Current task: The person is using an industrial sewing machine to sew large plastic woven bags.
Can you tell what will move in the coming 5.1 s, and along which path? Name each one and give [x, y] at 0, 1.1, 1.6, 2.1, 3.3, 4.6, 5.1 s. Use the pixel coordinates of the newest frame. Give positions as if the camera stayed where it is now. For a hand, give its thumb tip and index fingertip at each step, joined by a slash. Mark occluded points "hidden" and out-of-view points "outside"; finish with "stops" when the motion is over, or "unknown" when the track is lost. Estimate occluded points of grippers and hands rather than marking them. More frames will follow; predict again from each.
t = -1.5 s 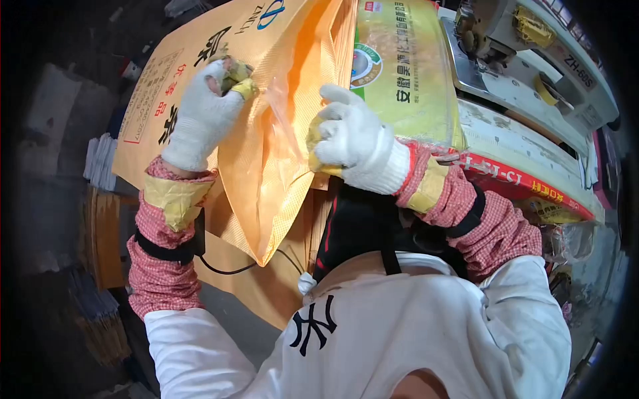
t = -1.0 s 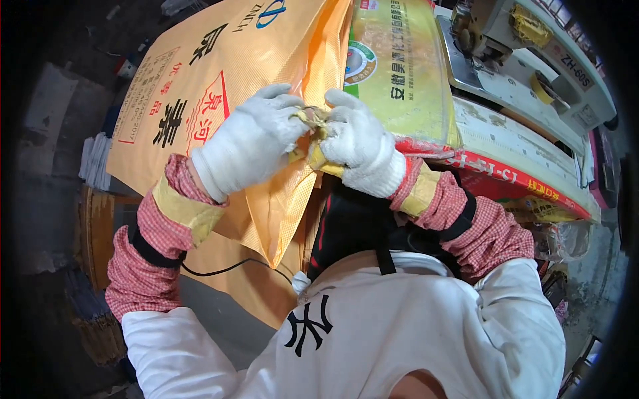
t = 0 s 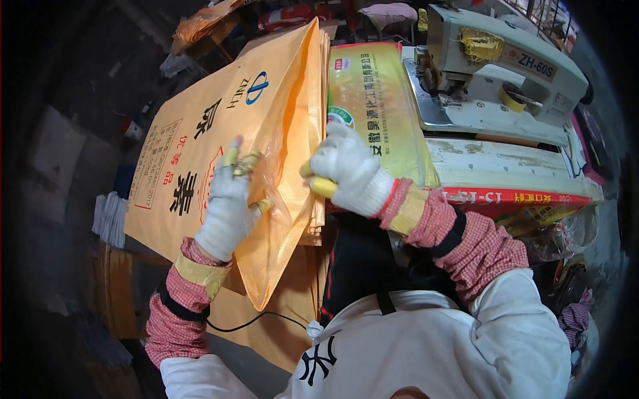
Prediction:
orange woven bag with clear liner: [245, 140] [218, 158] [215, 185] [225, 183] [217, 177] [259, 151] [269, 159]
left hand: [258, 194]/[256, 158] [167, 228]/[164, 211] [184, 215]/[186, 220] [215, 210]/[217, 224] [236, 207]/[231, 204] [263, 98]/[270, 90] [276, 124]/[276, 111]
right hand: [312, 183]/[318, 176] [273, 91]/[279, 84] [285, 99]/[272, 89] [276, 224]/[272, 222] [250, 196]/[244, 181] [275, 86]/[280, 92] [307, 109]/[313, 107]

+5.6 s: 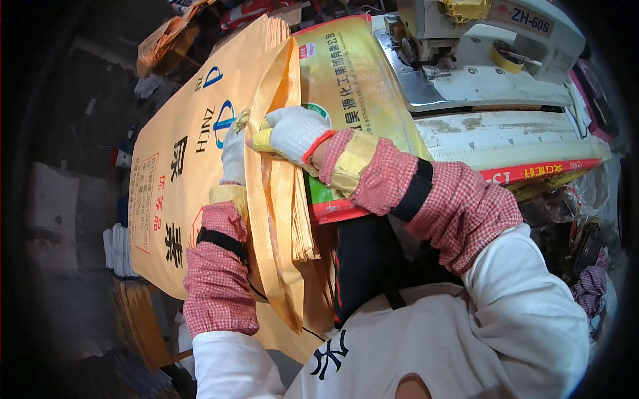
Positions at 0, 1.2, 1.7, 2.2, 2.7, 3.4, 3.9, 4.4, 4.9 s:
orange woven bag with clear liner: [250, 185] [208, 183] [204, 193] [200, 194] [205, 190] [256, 220] [258, 227] [215, 217] [231, 220]
left hand: [253, 128]/[248, 113] [257, 123]/[251, 111] [255, 125]/[250, 112] [258, 122]/[250, 111] [258, 123]/[252, 110] [253, 123]/[249, 114] [253, 125]/[249, 111] [191, 246]/[189, 240] [204, 226]/[195, 226]
right hand: [252, 141]/[277, 138] [248, 195]/[259, 177] [257, 237]/[281, 229] [251, 238]/[272, 246] [259, 271]/[283, 251] [293, 289]/[308, 274] [282, 301]/[294, 284] [213, 188]/[222, 187] [252, 293]/[284, 266]

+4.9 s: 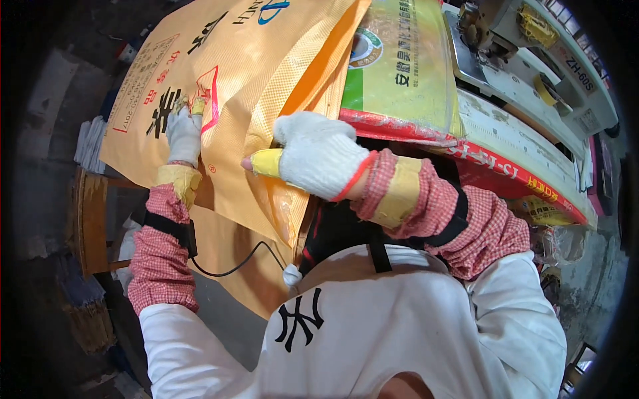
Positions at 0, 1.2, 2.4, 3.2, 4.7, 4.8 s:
orange woven bag with clear liner: [240, 100] [245, 63] [209, 86] [209, 73] [249, 61] [250, 61]
left hand: [200, 109]/[189, 109] [179, 95]/[176, 92] [169, 28]/[180, 16] [173, 53]/[182, 33] [179, 57]/[185, 54] [182, 51]/[186, 38]
right hand: [245, 165]/[290, 153] [206, 164]/[229, 135] [225, 63]/[237, 61] [226, 56]/[247, 53] [310, 29]/[317, 29] [298, 29]/[310, 29]

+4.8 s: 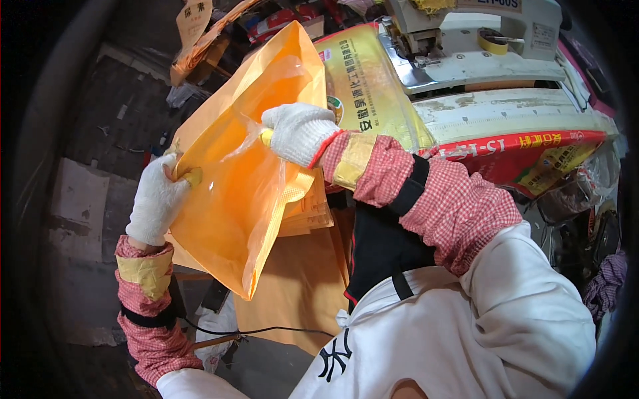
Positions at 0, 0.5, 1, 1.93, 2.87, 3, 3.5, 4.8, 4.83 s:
orange woven bag with clear liner: [245, 170] [246, 186] [242, 176] [250, 164] [248, 166] [246, 165] [250, 173] [263, 168] [263, 168]
left hand: [199, 178]/[198, 168] [225, 155]/[214, 121] [206, 132]/[206, 128] [203, 156]/[200, 156] [218, 168]/[226, 156] [213, 169]/[219, 159] [213, 158]/[203, 130] [251, 126]/[253, 117] [254, 126]/[257, 117]
right hand: [265, 134]/[275, 127] [240, 150]/[249, 143] [235, 153]/[242, 144] [281, 52]/[278, 52] [274, 141]/[278, 134] [274, 139]/[279, 132] [267, 151]/[273, 142] [288, 127]/[290, 120] [288, 127]/[289, 121]

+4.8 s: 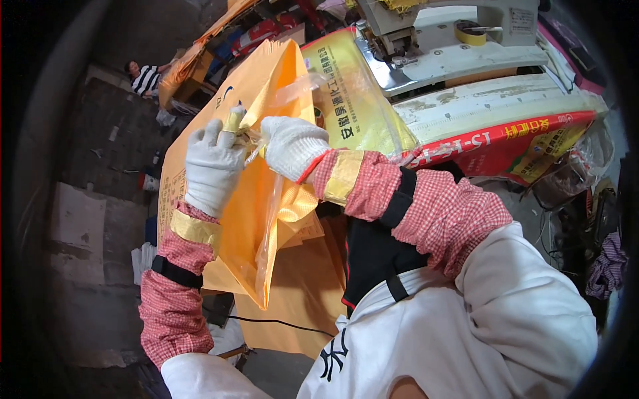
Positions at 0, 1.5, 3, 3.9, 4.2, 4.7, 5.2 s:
orange woven bag with clear liner: [250, 185] [236, 176] [225, 204] [236, 201] [256, 190] [263, 173] [267, 174]
left hand: [237, 144]/[239, 136] [149, 168]/[147, 159] [121, 185]/[126, 183] [284, 343]/[285, 332] [222, 200]/[232, 188] [247, 139]/[248, 129] [234, 53]/[235, 53]
right hand: [270, 143]/[271, 136] [300, 145]/[309, 132] [233, 187]/[227, 173] [244, 117]/[254, 99] [208, 144]/[222, 110] [252, 226]/[255, 223] [335, 289]/[330, 285]

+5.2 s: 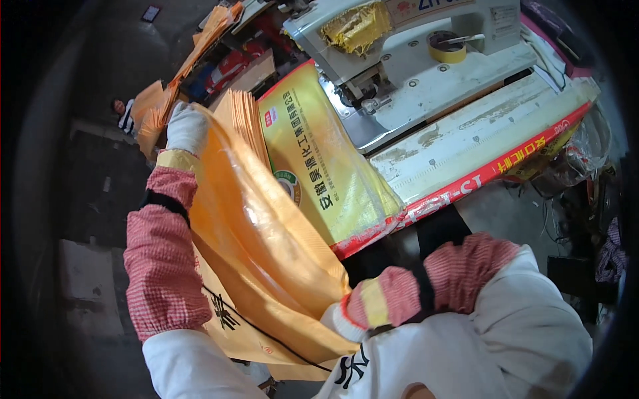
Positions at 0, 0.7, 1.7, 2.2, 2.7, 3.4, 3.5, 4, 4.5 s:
orange woven bag with clear liner: [255, 254] [290, 269] [271, 256] [273, 240] [266, 270] [256, 267] [258, 264] [259, 242] [256, 228]
left hand: [195, 122]/[196, 122] [270, 235]/[280, 220] [247, 198]/[246, 182] [231, 126]/[219, 116] [216, 97]/[199, 76] [197, 116]/[196, 116] [201, 115]/[199, 115] [217, 132]/[217, 125] [225, 145]/[228, 136]
right hand: [341, 342]/[336, 337] [357, 286]/[364, 265] [335, 238]/[326, 235] [293, 173]/[304, 146] [243, 245]/[221, 227] [256, 258]/[239, 242] [256, 257]/[240, 242] [268, 210]/[259, 208] [238, 128]/[235, 118]

